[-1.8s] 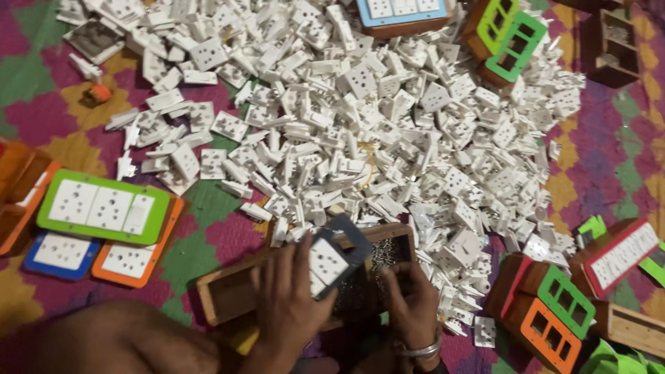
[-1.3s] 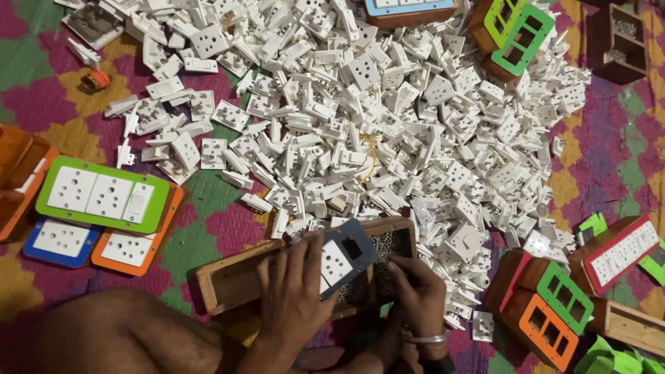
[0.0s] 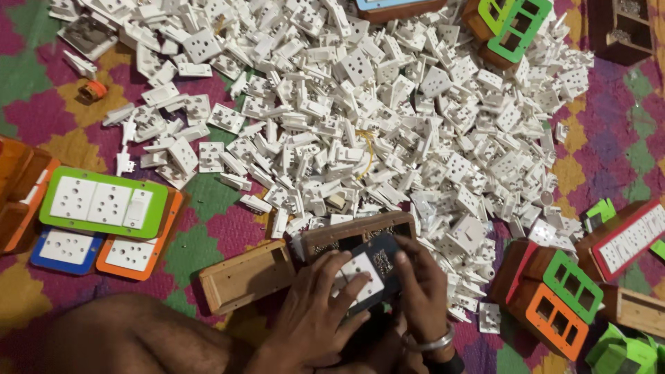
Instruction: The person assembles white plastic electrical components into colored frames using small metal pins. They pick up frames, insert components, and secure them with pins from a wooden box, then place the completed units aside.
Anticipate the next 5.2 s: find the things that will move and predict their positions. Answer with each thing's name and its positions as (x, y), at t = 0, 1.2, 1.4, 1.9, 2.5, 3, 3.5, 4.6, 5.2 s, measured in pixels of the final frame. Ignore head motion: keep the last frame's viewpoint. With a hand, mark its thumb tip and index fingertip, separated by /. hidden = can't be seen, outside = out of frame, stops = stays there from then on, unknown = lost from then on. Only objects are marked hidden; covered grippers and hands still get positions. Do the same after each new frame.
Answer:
dark blue faceplate with sockets: (363, 275) (322, 247) (331, 255) (332, 255) (321, 247) (308, 237) (325, 245) (350, 269) (350, 270)
left hand: (365, 315)/(363, 270) (291, 257)/(318, 244) (301, 263)/(332, 259) (302, 263)/(334, 256) (286, 254)/(318, 246) (278, 250)/(299, 233) (307, 257)/(313, 235) (345, 282)/(350, 266) (346, 286)/(350, 270)
right hand: (397, 255)/(394, 238) (355, 266)/(352, 262) (359, 259)/(353, 256) (356, 258)/(354, 255) (359, 280)/(351, 263) (343, 284)/(341, 276) (350, 281)/(351, 275) (364, 275)/(366, 266) (365, 273)/(370, 262)

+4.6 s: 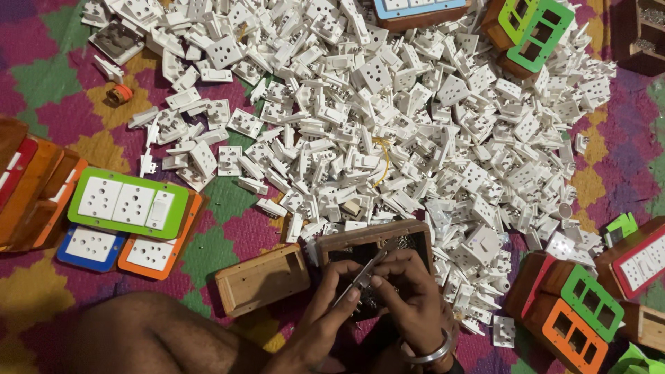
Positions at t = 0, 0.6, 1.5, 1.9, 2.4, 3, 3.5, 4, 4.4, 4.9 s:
dark blue faceplate with sockets: (362, 276) (361, 277) (363, 273) (362, 282) (362, 287) (375, 278) (319, 265) (310, 264) (321, 269) (340, 271)
left hand: (357, 289)/(361, 273) (358, 293)/(362, 277) (358, 288)/(361, 273) (363, 292)/(365, 277) (365, 294)/(369, 279) (373, 324)/(366, 275) (323, 290)/(302, 227) (315, 292)/(294, 227) (324, 292)/(309, 232) (333, 305)/(326, 239)
right hand: (375, 282)/(377, 273) (376, 280)/(382, 270) (370, 280)/(375, 275) (381, 273)/(387, 266) (383, 278)/(393, 273) (410, 274)/(399, 267) (399, 303)/(417, 280) (401, 298)/(414, 282) (410, 192)/(422, 189) (355, 277)/(368, 260)

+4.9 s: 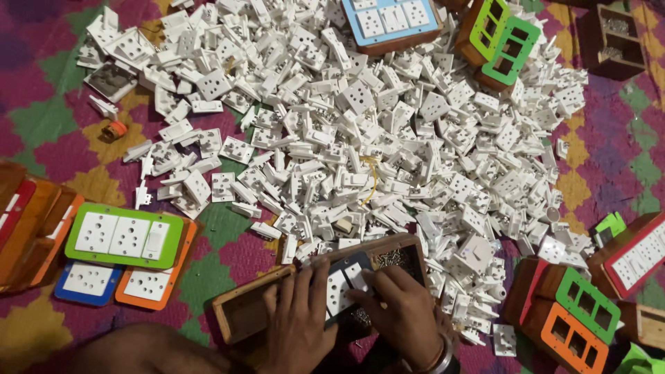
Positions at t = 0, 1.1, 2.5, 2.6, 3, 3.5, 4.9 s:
dark blue faceplate with sockets: (338, 289) (343, 290) (335, 285) (335, 286) (348, 293) (358, 304) (360, 303)
white rocker switch: (356, 278) (362, 280) (351, 271) (350, 272) (366, 285) (377, 296) (376, 297)
left hand: (334, 323)/(323, 257) (341, 318)/(326, 260) (336, 315)/(314, 250) (337, 315)/(315, 251) (343, 320)/(329, 262) (352, 332)/(345, 274) (365, 336)/(378, 306)
right hand: (353, 294)/(365, 276) (390, 300)/(385, 292) (388, 278)/(385, 272) (395, 280)/(395, 274) (397, 289)/(398, 285) (387, 293)/(380, 285) (391, 289)/(386, 271)

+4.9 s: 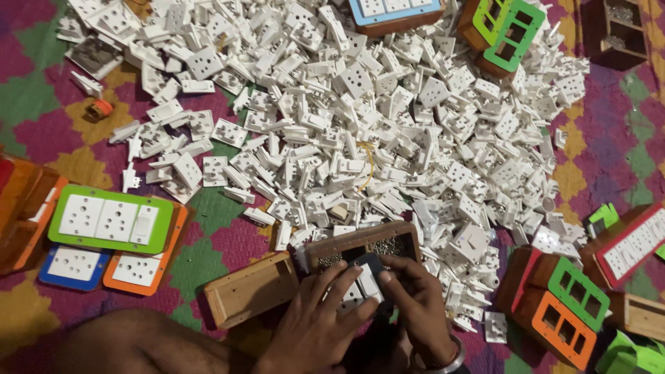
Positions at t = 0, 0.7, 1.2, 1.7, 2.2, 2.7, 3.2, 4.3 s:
dark blue faceplate with sockets: (353, 290) (297, 271) (329, 292) (333, 293) (327, 285) (308, 276) (318, 279) (337, 300)
white rocker switch: (370, 285) (302, 238) (340, 262) (344, 264) (333, 251) (316, 244) (328, 249) (350, 270)
left hand: (358, 322)/(371, 293) (284, 271)/(306, 248) (319, 293)/(342, 291) (324, 297)/(330, 262) (307, 277)/(334, 272) (301, 274)/(318, 254) (312, 280)/(302, 241) (329, 306)/(324, 258)
right hand: (385, 277)/(380, 259) (337, 307)/(329, 294) (365, 267)/(360, 268) (363, 267)/(361, 268) (364, 289)/(353, 263) (352, 303)/(351, 291) (346, 309)/(339, 296) (378, 284)/(377, 275)

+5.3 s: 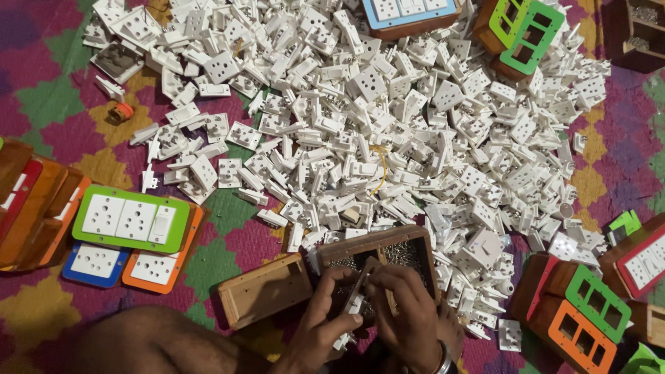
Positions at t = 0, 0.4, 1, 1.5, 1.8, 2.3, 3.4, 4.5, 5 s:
dark blue faceplate with sockets: (355, 298) (362, 302) (362, 303) (277, 276) (288, 275) (284, 285) hidden hidden (105, 267)
wooden switchboard base: (264, 291) (264, 291) (264, 291) (291, 296) (296, 293) (288, 303) hidden hidden hidden
white rocker switch: hidden hidden hidden (287, 268) (298, 269) (294, 282) hidden hidden hidden
orange three-slot faceplate: (581, 339) (581, 339) (581, 339) (581, 339) (581, 339) (581, 339) (581, 339) (542, 342) (461, 331)
wooden switchboard base: (548, 320) (548, 320) (548, 320) (548, 320) (548, 320) (548, 320) (548, 320) (525, 359) (418, 320)
green three-slot faceplate: (597, 303) (597, 303) (597, 303) (597, 303) (597, 303) (597, 303) (597, 303) (575, 298) (605, 308)
left hand: (356, 318)/(356, 277) (361, 326)/(363, 283) (364, 327)/(363, 286) (294, 303)/(298, 275) (289, 307)/(306, 274) (263, 297)/(283, 251) (354, 277)/(377, 252) (386, 300)/(412, 287) (372, 316)/(366, 281)
right hand: (370, 287)/(375, 278) (381, 274)/(385, 268) (378, 288)/(390, 276) (386, 280)/(386, 271) (385, 274)/(385, 271) (374, 275)/(377, 270) (451, 278)/(474, 268) (516, 351)/(548, 312) (450, 328)/(427, 276)

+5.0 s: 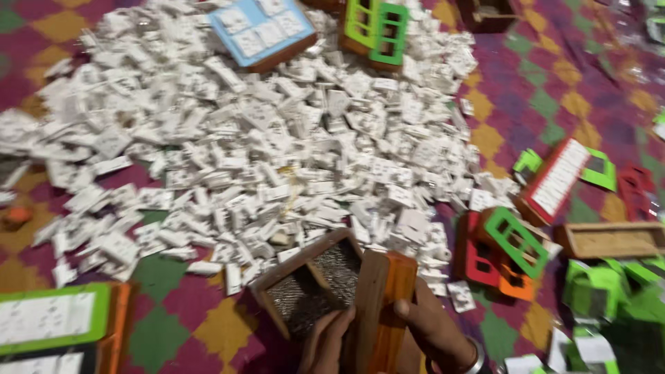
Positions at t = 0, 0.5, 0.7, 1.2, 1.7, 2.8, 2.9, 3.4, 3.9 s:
orange three-slot faceplate: (407, 306) (269, 336) (245, 338) (239, 331) (254, 323) (294, 286) (299, 289) (280, 290) (296, 292)
wooden switchboard base: (380, 310) (274, 347) (247, 353) (223, 352) (208, 330) (205, 341) stops
white five-pin socket: hidden hidden hidden hidden hidden (285, 319) (286, 315) (267, 307) (285, 309)
left hand: (350, 321)/(335, 290) (304, 326)/(270, 300) (300, 332)/(259, 309) (253, 356)/(222, 306) (283, 351)/(231, 292) (249, 291)/(281, 267) (258, 296)/(288, 273) (255, 297)/(264, 271) (271, 294)/(285, 270)
right hand: (402, 307)/(379, 266) (304, 341)/(294, 288) (293, 362)/(260, 298) (287, 340)/(259, 280) (290, 317)/(288, 274) (298, 308)/(281, 290) (296, 312)/(276, 294) (353, 276)/(354, 267) (355, 279)/(356, 265)

